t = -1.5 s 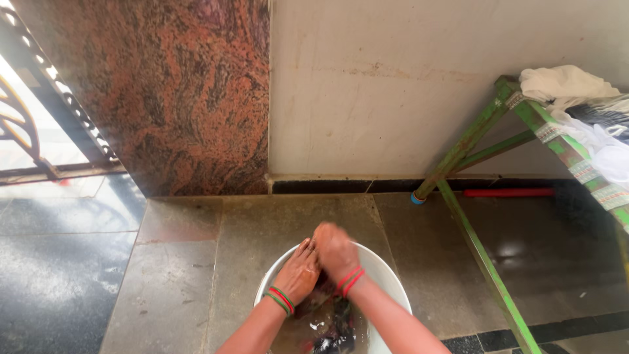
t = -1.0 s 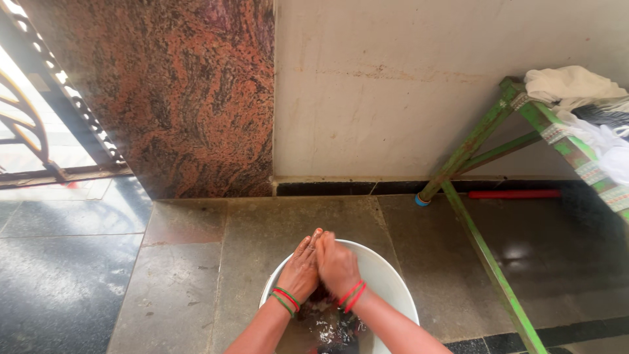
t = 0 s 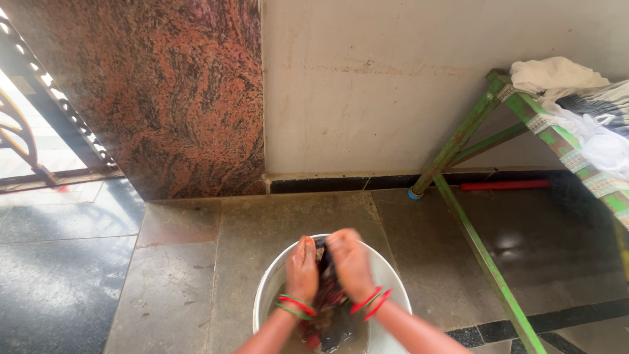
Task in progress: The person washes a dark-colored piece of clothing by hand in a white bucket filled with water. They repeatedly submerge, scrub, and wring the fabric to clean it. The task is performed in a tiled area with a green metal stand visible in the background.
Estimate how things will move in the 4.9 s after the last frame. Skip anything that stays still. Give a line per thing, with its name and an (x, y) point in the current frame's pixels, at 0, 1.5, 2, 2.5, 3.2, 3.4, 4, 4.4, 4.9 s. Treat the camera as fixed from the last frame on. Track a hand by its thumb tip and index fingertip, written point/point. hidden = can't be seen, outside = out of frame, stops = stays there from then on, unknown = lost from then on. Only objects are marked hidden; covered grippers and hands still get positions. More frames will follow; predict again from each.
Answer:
dark floral-print garment: (326, 293) (334, 326) (342, 326) (320, 336) (339, 329) (323, 338) (336, 319) (317, 323) (326, 308)
left hand: (310, 239)/(316, 248) (338, 270)/(345, 256) (336, 274)/(343, 267) (313, 255)/(328, 265) (332, 273)/(339, 267) (316, 270)/(330, 277) (324, 275)/(340, 277) (286, 246)/(297, 257) (321, 284)/(312, 269)
right hand: (332, 239)/(332, 243) (344, 254)/(342, 263) (346, 247)/(345, 262) (325, 281)/(321, 283) (351, 245)/(347, 259) (323, 267)/(321, 274) (349, 247)/(346, 259) (312, 306)/(312, 267) (332, 287)/(332, 271)

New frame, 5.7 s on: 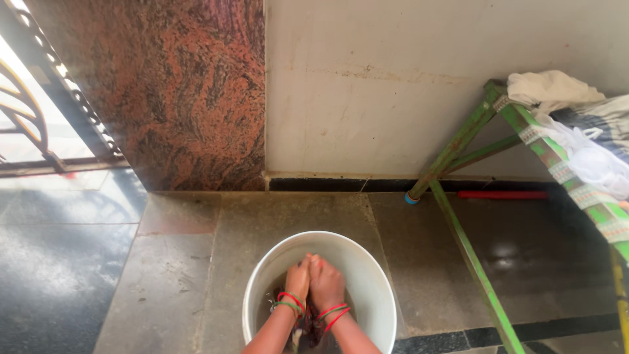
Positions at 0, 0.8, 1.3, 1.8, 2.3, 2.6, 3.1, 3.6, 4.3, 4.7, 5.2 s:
dark floral-print garment: (310, 320) (321, 311) (314, 321) (311, 331) (324, 290) (333, 308) (303, 328) (308, 331) (307, 336) (333, 310) (322, 336)
left hand: (307, 255)/(312, 259) (325, 260)/(328, 267) (310, 256)/(319, 259) (310, 253)/(322, 260) (312, 245)/(307, 255) (334, 254)/(333, 264) (306, 244)/(311, 263) (314, 251)/(318, 269) (319, 251)/(325, 264) (348, 277)/(337, 273) (324, 245)/(325, 261)
right hand: (314, 259)/(312, 267) (333, 249)/(330, 260) (316, 263)/(316, 272) (309, 275)/(309, 282) (361, 239)/(355, 254) (352, 243)/(344, 258) (317, 263)/(319, 264) (311, 266)/(313, 267) (319, 265)/(321, 262) (362, 236)/(357, 245) (332, 256)/(329, 263)

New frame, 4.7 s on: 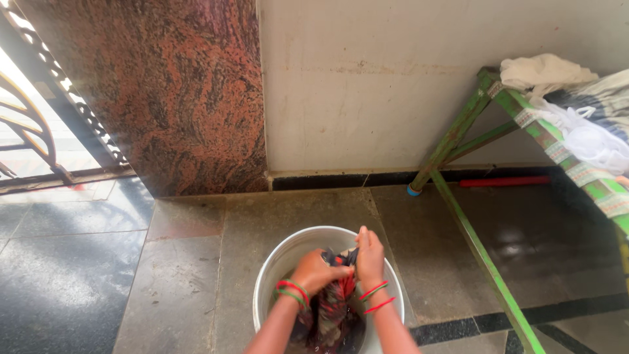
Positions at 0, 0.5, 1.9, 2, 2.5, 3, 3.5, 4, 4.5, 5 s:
dark floral-print garment: (332, 303) (322, 328) (328, 310) (335, 317) (321, 291) (318, 298) (330, 310) (321, 281) (318, 294) (322, 289)
left hand: (346, 270)/(335, 267) (322, 241)/(323, 256) (314, 266)/(300, 271) (318, 267)/(303, 268) (294, 241)/(313, 253) (295, 250)/(301, 253) (299, 257)/(305, 263) (287, 248)/(291, 251) (291, 246)/(296, 253) (291, 243)/(294, 248)
right hand: (358, 230)/(354, 239) (330, 249)/(327, 258) (309, 322)/(300, 312) (311, 320)/(303, 311) (317, 272)/(312, 258) (317, 285)/(319, 275) (313, 329)/(312, 314) (343, 260)/(331, 248) (302, 319)/(295, 311) (343, 268)/(323, 260)

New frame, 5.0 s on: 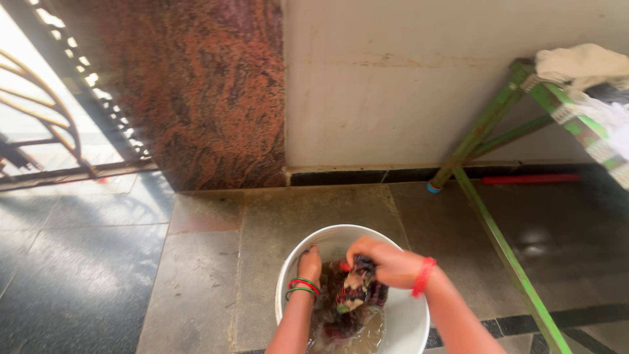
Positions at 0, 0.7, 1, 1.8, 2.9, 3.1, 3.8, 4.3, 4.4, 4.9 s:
dark floral-print garment: (354, 295) (345, 298) (346, 301) (335, 303) (344, 303) (330, 290) (331, 329) (343, 313) (336, 324) (337, 317)
left hand: (314, 243)/(317, 248) (321, 258)/(323, 260) (313, 247)/(315, 249) (323, 250)/(326, 258) (336, 256)/(348, 261) (328, 253)/(341, 259) (324, 255)/(335, 258) (338, 268)/(344, 270) (337, 263)/(342, 265) (335, 257)/(346, 261)
right hand: (375, 274)/(354, 266) (325, 316)/(316, 309) (345, 290)/(336, 276) (323, 308)/(322, 297) (350, 251)/(348, 251) (339, 256)/(340, 257) (333, 269)/(333, 265) (347, 253)/(351, 248) (337, 264)/(340, 258) (343, 254)/(345, 249)

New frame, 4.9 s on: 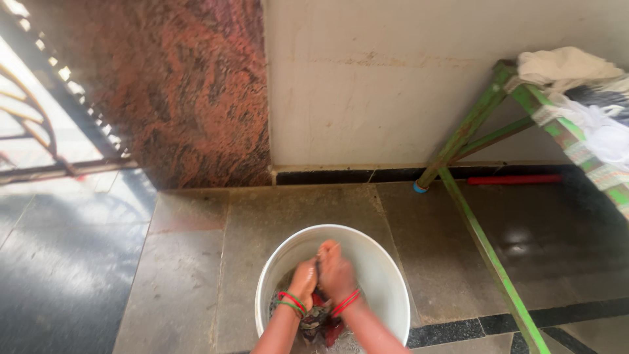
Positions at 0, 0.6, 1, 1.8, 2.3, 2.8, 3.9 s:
dark floral-print garment: (318, 315) (316, 322) (318, 309) (322, 316) (328, 311) (330, 293) (329, 307)
left hand: (317, 255)/(328, 259) (320, 257)/(327, 263) (318, 253)/(327, 266) (311, 243)/(320, 253) (326, 261)/(335, 271) (314, 247)/(320, 265) (323, 259)/(332, 271)
right hand: (324, 252)/(326, 247) (316, 257)/(321, 254) (323, 253)/(325, 249) (315, 266)/(317, 269) (336, 244)/(335, 252) (339, 239)/(329, 241) (333, 243)/(332, 253)

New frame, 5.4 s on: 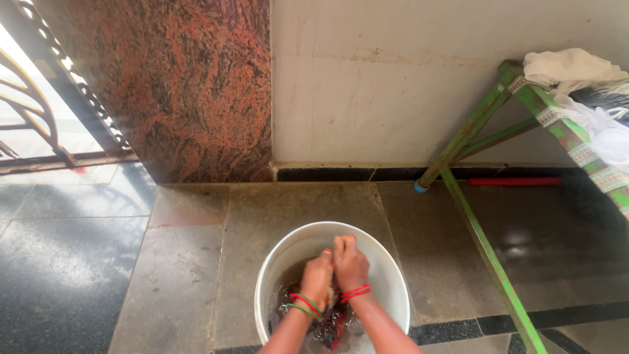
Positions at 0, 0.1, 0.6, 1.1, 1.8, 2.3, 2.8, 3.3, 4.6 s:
dark floral-print garment: (332, 313) (328, 318) (318, 321) (332, 309) (318, 323) (318, 325) (332, 292) (315, 327) (323, 313)
left hand: (320, 252)/(331, 269) (319, 246)/(328, 265) (308, 248)/(317, 267) (327, 252)/(328, 269) (309, 242)/(321, 241) (304, 246)/(319, 242) (322, 254)/(323, 252) (309, 252)/(320, 262) (320, 254)/(330, 256)
right hand: (336, 239)/(341, 241) (328, 249)/(331, 251) (320, 259)/(321, 261) (334, 242)/(340, 245) (323, 262)/(324, 262) (317, 262)/(322, 260) (364, 228)/(361, 235) (311, 267)/(309, 261) (330, 254)/(328, 244)

